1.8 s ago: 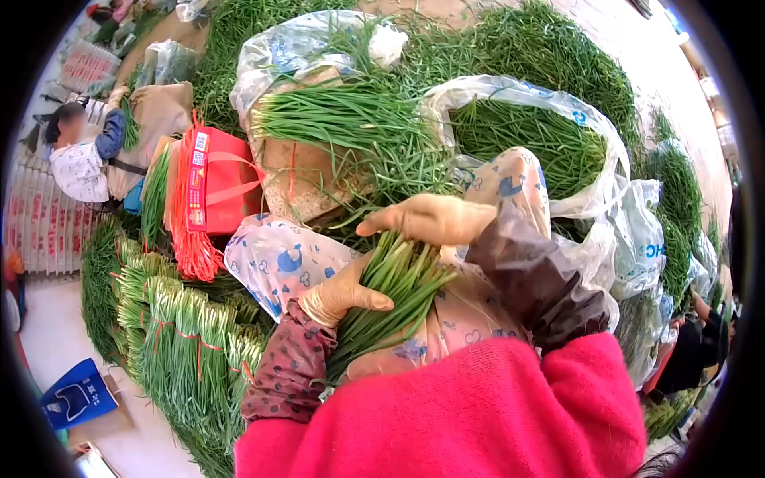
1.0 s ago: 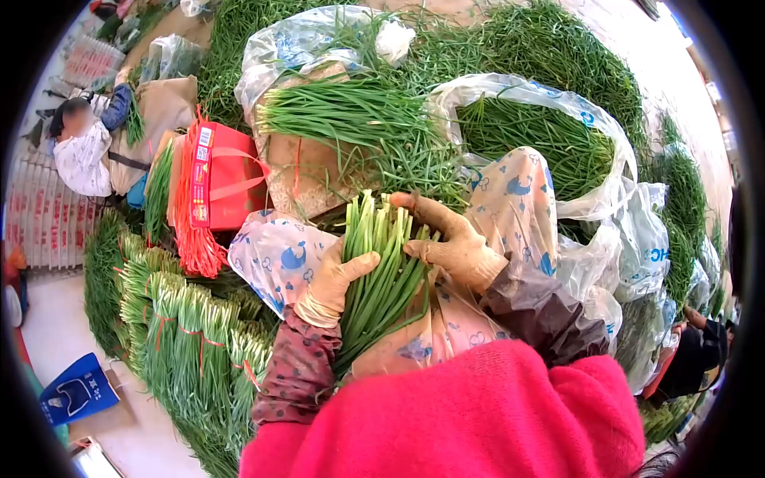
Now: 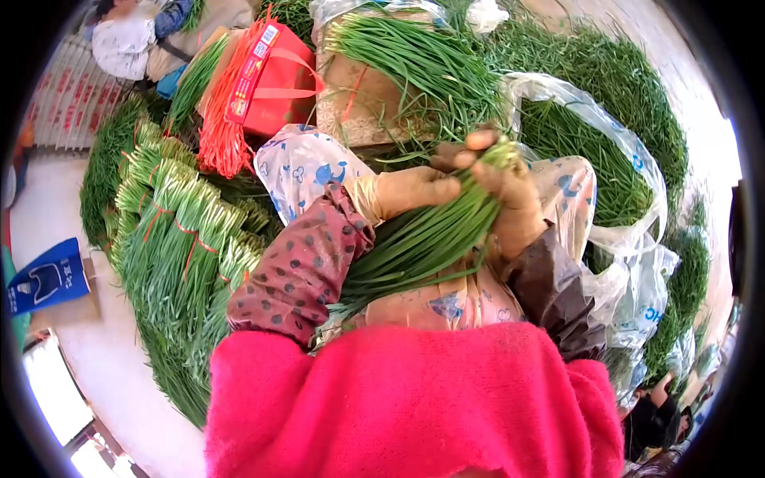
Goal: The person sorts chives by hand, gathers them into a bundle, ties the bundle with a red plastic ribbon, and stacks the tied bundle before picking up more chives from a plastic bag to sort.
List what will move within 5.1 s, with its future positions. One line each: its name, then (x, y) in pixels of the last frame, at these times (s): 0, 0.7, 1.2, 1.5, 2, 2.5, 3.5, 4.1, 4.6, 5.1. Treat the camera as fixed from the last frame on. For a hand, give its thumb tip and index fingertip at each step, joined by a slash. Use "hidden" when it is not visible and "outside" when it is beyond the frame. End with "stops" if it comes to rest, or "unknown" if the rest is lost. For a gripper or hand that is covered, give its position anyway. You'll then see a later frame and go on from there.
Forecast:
handful of green chives: (430, 233) (667, 40) (438, 194) (459, 195) (470, 225) (367, 166) (410, 89) (434, 71) (430, 72) (429, 81)
left hand: (458, 196)/(471, 197) (371, 211)/(380, 180) (408, 212)/(454, 123) (443, 180)/(484, 171) (468, 225)/(475, 162) (310, 79)/(295, 35) (400, 35)/(392, 23) (443, 36)/(446, 34) (437, 42)/(440, 37) (436, 48)/(439, 43)

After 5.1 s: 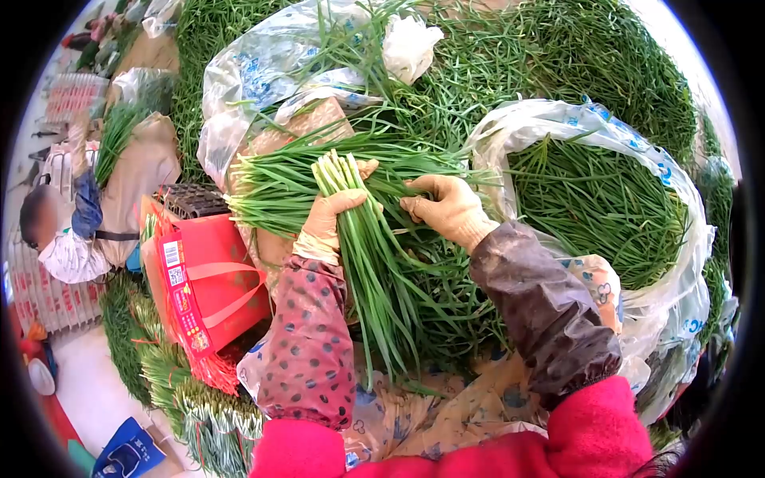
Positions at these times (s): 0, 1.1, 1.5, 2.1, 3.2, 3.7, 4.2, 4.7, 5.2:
handful of green chives: (371, 251) (332, 392) (371, 317) (261, 169) hidden hidden hidden hidden hidden
large bundle of green chives: (359, 179) (359, 179) (359, 179) (309, 178) (321, 177) (321, 169) (338, 179) (335, 205) (341, 194)
red plastic ribbon: (292, 283) (292, 283) (292, 283) (292, 283) (292, 283) (292, 283) (292, 283) (292, 283) (284, 158)
left hand: (358, 192)/(361, 164) (328, 392)/(297, 345) (292, 346)/(271, 291) (341, 273)/(334, 258) (166, 220)/(169, 216) (289, 271)/(286, 236) (277, 203)/(269, 169) (277, 212)/(265, 184) (283, 200)/(278, 169)
right hand: (404, 201)/(406, 188) (367, 427)/(366, 350) (392, 377)/(384, 246) (291, 187)/(267, 133) (299, 203)/(291, 151) (289, 210)/(260, 167) (267, 135)/(269, 131) (266, 187)/(260, 182) (295, 152)/(304, 142)

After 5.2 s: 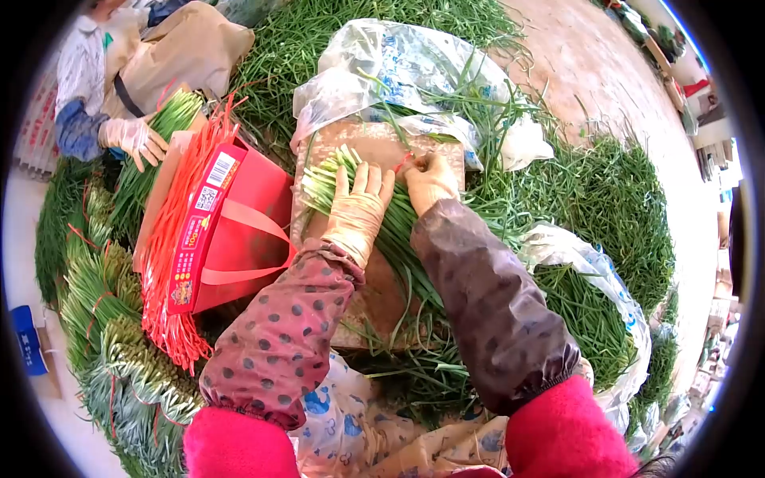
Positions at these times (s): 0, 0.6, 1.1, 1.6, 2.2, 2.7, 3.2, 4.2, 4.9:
large bundle of green chives: (392, 221) (394, 223) (396, 227) (402, 226) (402, 214) (394, 221) (410, 215) (458, 258) (435, 263)
red plastic ribbon: (404, 165) (396, 158) (378, 163) (381, 163) (348, 265) (353, 270) (356, 273) (380, 241) (375, 228)
left hand: (373, 199)/(389, 170) (376, 194)/(383, 166) (375, 194)/(379, 166) (376, 193)/(379, 166) (360, 220)/(385, 183) (338, 355)/(334, 349) (339, 263)/(355, 259) (376, 252)/(377, 274) (366, 239)/(372, 248)
right hand: (412, 166)/(420, 163) (395, 166)/(399, 156) (388, 167)/(385, 155) (378, 166)/(380, 163) (396, 173)/(397, 163) (396, 170)/(397, 164) (405, 166)/(402, 164) (366, 243)/(372, 224) (372, 225)/(372, 219)

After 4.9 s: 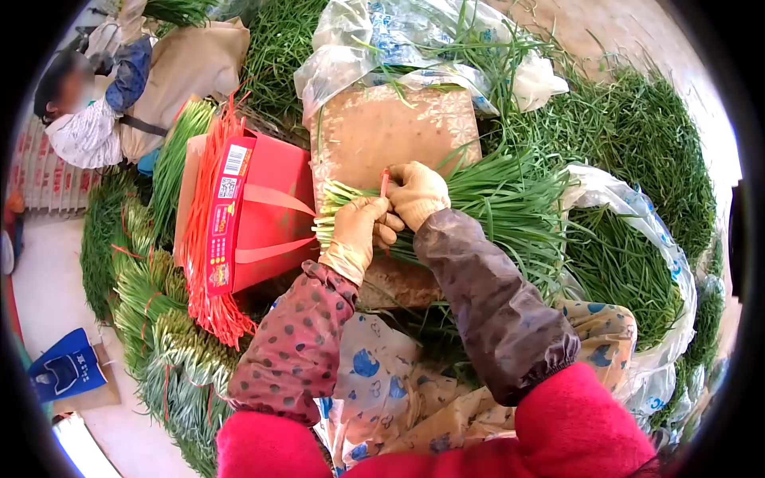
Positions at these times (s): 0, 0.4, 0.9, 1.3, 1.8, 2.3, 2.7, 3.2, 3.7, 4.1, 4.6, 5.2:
large bundle of green chives: (454, 213) (452, 210) (454, 210) (452, 210) (453, 210) (454, 209) (456, 207) (467, 213) (476, 211) (485, 206) (480, 197) (452, 224)
left hand: (380, 198)/(388, 206) (382, 197)/(390, 205) (381, 195)/(387, 201) (384, 197)/(388, 201) (380, 195)/(387, 201) (385, 191)/(387, 197) (386, 190)/(386, 197) (383, 193)/(383, 199) (388, 191)/(375, 155) (395, 211)/(390, 193) (404, 194)/(403, 183) (391, 203)/(387, 196)
right hand: (385, 183)/(387, 178) (387, 183)/(385, 182) (383, 184)/(381, 179) (387, 186)/(389, 167) (388, 188)/(389, 165) (389, 185)/(388, 163) (392, 185)/(390, 163) (383, 184)/(381, 176) (396, 178)/(394, 173) (391, 182)/(395, 174) (395, 176)/(393, 147) (496, 255)/(507, 228)

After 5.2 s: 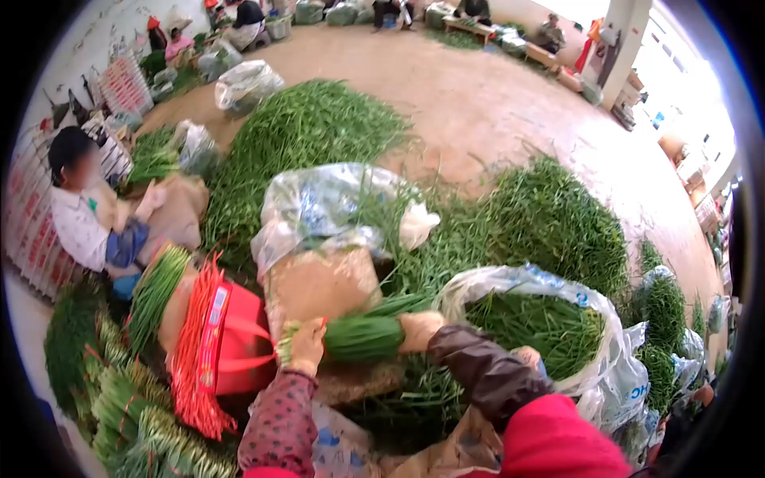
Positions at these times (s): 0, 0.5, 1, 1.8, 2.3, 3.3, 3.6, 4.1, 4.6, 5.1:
large bundle of green chives: (365, 335) (342, 292) (363, 282) (367, 290) (360, 293) (374, 298) (371, 311) (372, 308) (370, 305) (361, 308)
red plastic ribbon: (323, 325) (338, 331) (325, 325) (326, 308) (324, 318) (305, 315) (356, 356) (355, 358) (355, 361) (345, 360)
left hand: (323, 328)/(320, 325) (307, 315)/(310, 308) (309, 307)/(308, 302) (332, 320)/(318, 306) (324, 340)/(310, 307) (342, 341)/(324, 333) (349, 358)/(325, 335) (334, 351)/(316, 327) (353, 359)/(318, 322) (331, 383)/(302, 335)
right hand: (399, 347)/(404, 329) (379, 271)/(378, 260) (424, 252)/(401, 225) (329, 305)/(327, 304) (331, 324)/(329, 324) (314, 316)/(312, 317) (364, 367)/(361, 364) (323, 338)/(321, 334) (363, 381)/(362, 376) (415, 374)/(412, 373)

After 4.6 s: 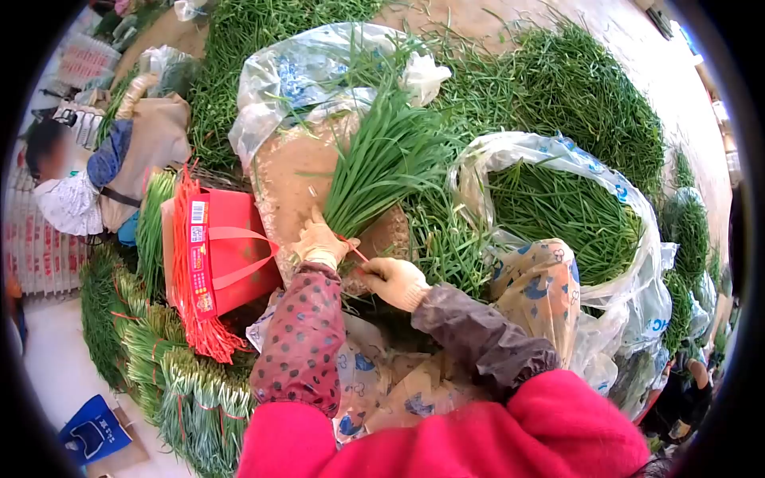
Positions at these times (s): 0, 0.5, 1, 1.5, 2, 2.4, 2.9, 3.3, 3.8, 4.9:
red plastic ribbon: (356, 251) (348, 249) (342, 245) (344, 245) (346, 243) (346, 243) (336, 235) (345, 245) (345, 247) (374, 286)
left hand: (356, 247)/(311, 208) (335, 278)/(296, 227) (333, 277)/(298, 228) (335, 276)/(300, 229) (336, 275)/(299, 228) (338, 273)/(299, 229) (334, 273)/(300, 230) (336, 275)/(299, 230) (336, 276)/(299, 230) (372, 251)/(366, 197)
right hand: (364, 278)/(365, 270) (425, 266)/(423, 264) (451, 165)/(445, 165) (458, 200)/(456, 197) (449, 299)/(442, 284) (360, 218)/(362, 224) (343, 225)/(341, 229) (416, 317)/(416, 310) (452, 132)/(447, 111) (468, 279)/(461, 240)

